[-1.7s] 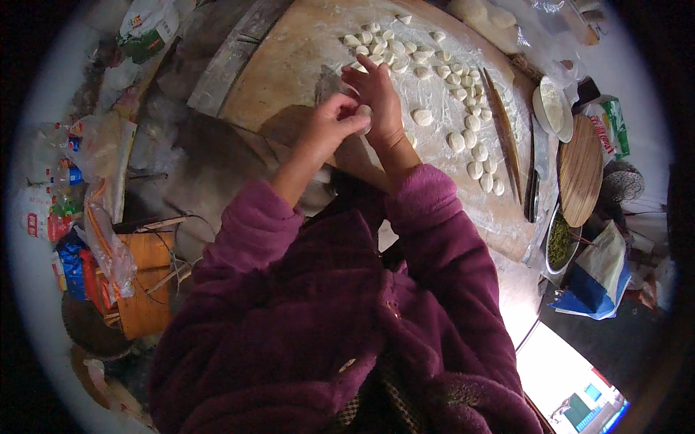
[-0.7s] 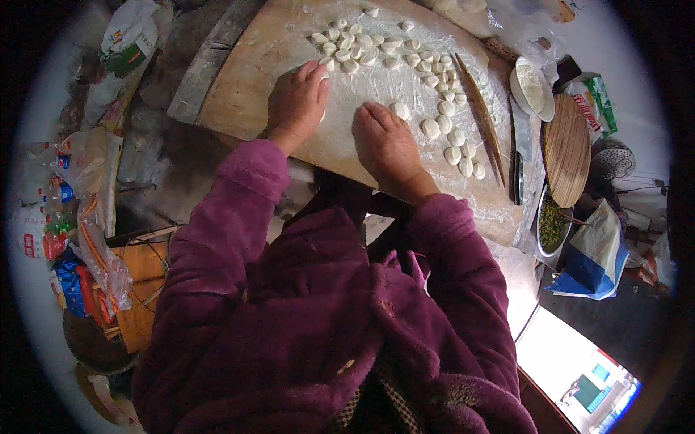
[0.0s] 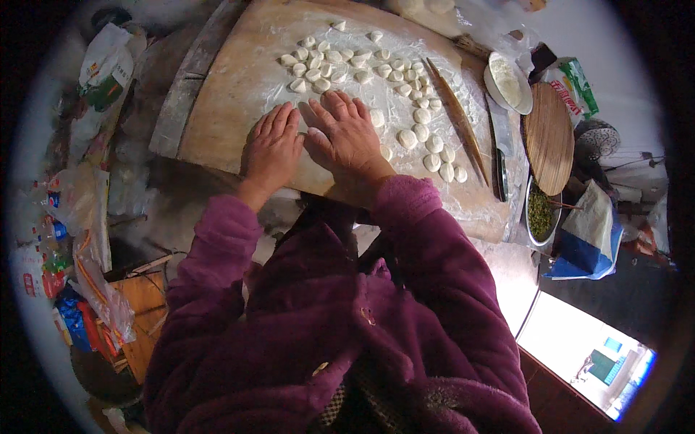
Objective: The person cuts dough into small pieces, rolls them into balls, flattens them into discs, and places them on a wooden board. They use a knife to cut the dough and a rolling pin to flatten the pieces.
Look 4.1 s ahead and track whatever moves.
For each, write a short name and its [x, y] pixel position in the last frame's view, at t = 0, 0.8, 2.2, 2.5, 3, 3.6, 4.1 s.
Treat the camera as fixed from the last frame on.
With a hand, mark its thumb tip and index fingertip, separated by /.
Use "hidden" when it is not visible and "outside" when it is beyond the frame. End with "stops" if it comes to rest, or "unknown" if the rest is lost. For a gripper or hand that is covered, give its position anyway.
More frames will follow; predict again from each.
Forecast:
small dough piece: hidden hidden [275, 136] [277, 142] [281, 152] stops
left hand: [296, 138]/[296, 112] [305, 87]/[302, 76] [279, 132]/[278, 122] [321, 94]/[325, 86] [280, 111]/[274, 105] [297, 99]/[290, 77] [308, 85]/[313, 71]
right hand: [314, 132]/[315, 101] [357, 89]/[352, 79] [357, 131]/[353, 114] [334, 88]/[334, 80] [338, 108]/[339, 91] [323, 107]/[328, 89] [321, 80]/[320, 70]

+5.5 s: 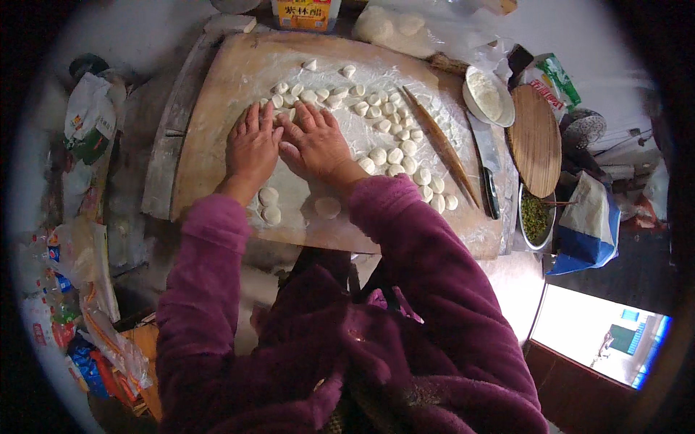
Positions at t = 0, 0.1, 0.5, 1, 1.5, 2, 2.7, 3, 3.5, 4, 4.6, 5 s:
small dough piece: [327, 206] [327, 206] [327, 206] [327, 206] [327, 206] [327, 206] [376, 187] stops
left hand: [276, 131]/[264, 106] [279, 130]/[267, 105] [287, 144]/[273, 99] [320, 101]/[314, 68] [333, 108]/[348, 83] [240, 133]/[233, 112] [371, 155]/[361, 123] [307, 150]/[281, 123] [406, 173]/[415, 141] [413, 182]/[422, 150] [338, 184]/[344, 157] [312, 185]/[305, 163]
right hand: [283, 146]/[285, 115] [284, 145]/[286, 114] [390, 129]/[403, 105] [358, 98]/[364, 80] [352, 105]/[350, 98] [422, 175]/[424, 155] [401, 178]/[412, 150] [403, 185]/[421, 160] [477, 109]/[480, 97] [453, 91]/[455, 93] [482, 101]/[475, 98] [414, 84]/[406, 80]

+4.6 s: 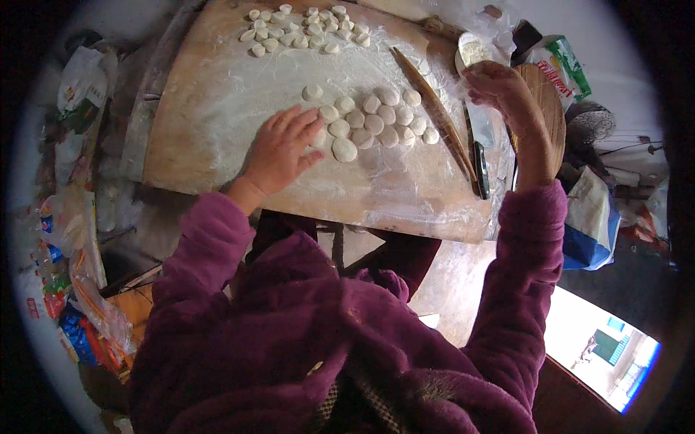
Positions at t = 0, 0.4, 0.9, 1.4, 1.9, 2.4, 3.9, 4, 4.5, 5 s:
left hand: [309, 146]/[316, 118] [279, 145]/[274, 123] [273, 145]/[271, 128] [294, 172]/[295, 155] [265, 54]/[259, 44] [260, 44]/[260, 34] [247, 87]/[239, 71] [245, 90]/[238, 73] [231, 83]/[227, 82] [320, 29]/[321, 28]
right hand: [475, 66]/[468, 63] [391, 38]/[385, 35] [439, 109]/[433, 105] [459, 86]/[453, 73] [318, 67]/[309, 53] [280, 81]/[278, 75] [252, 80]/[262, 56] [252, 80]/[262, 57] [335, 52]/[336, 44] [348, 80]/[349, 76]

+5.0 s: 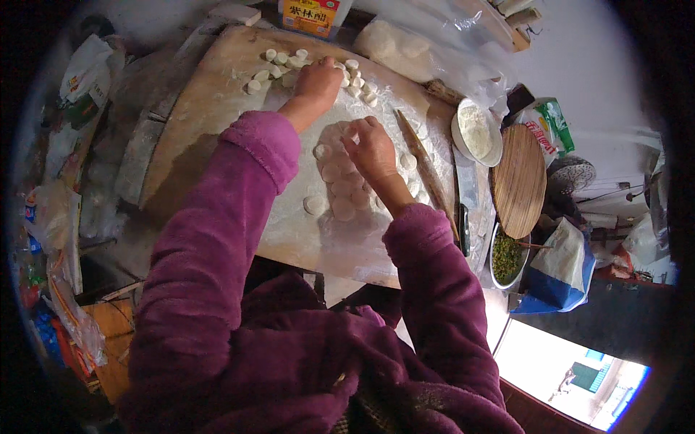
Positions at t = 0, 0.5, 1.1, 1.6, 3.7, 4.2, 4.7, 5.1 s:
left hand: [329, 79]/[330, 78] [288, 125]/[282, 117] [312, 85]/[303, 64] [266, 155]/[248, 125] [260, 188]/[261, 173] [270, 200]/[271, 187] [310, 217]/[318, 199] [312, 217]/[317, 195]
right hand: [350, 137]/[352, 133] [340, 125]/[345, 110] [336, 95]/[343, 74] [474, 140]/[470, 130] [395, 121]/[387, 115] [395, 148]/[385, 143] [376, 159]/[375, 139] [441, 150]/[441, 137]

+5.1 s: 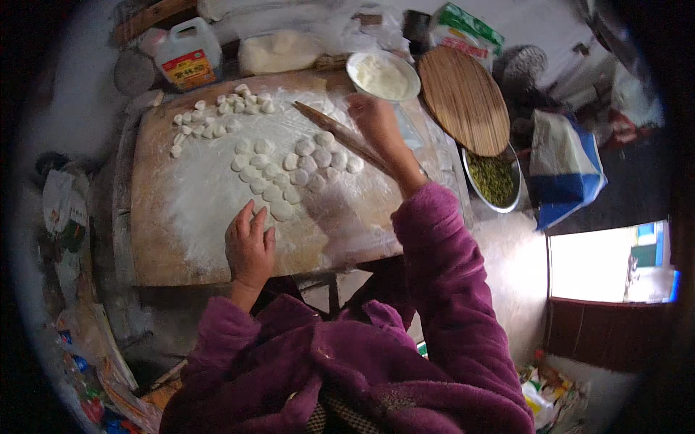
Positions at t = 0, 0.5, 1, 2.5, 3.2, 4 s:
left hand: [269, 232]/[262, 211] [258, 238]/[254, 220] [252, 242]/[247, 224] [234, 260]/[227, 243] [235, 257]/[234, 244] [232, 246]/[227, 233]
right hand: [352, 113]/[347, 102] [356, 80]/[359, 82] [472, 41]/[470, 36] [491, 65]/[488, 65] [483, 74]/[482, 74] [500, 109]/[495, 101]

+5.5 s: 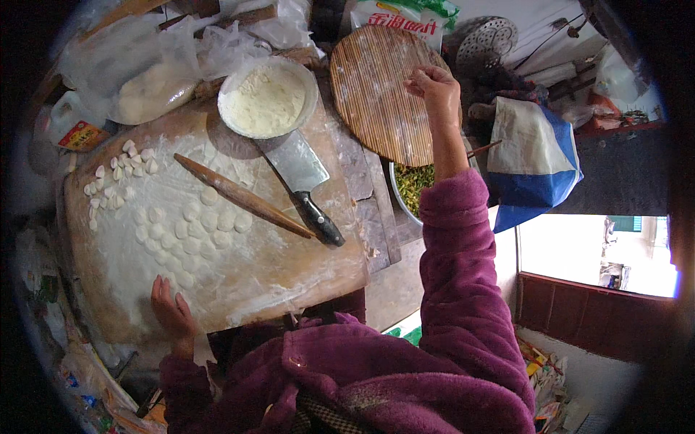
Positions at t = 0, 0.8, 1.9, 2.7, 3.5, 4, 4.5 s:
tapered wooden rolling pin: [241, 196] [241, 196] [241, 196] [241, 196] [241, 196] [211, 217] [196, 251]
left hand: [175, 295]/[163, 279] [168, 294]/[160, 278] [175, 304]/[162, 288] [181, 297]/[167, 279] [186, 282]/[173, 264] [196, 301]/[183, 284] [204, 298]/[189, 279]
right hand: [406, 74]/[403, 74] [479, 120]/[478, 113] [360, 45]/[355, 40] [429, 81]/[426, 72] [294, 198]/[278, 172] [259, 234]/[239, 224] [255, 244]/[238, 228]

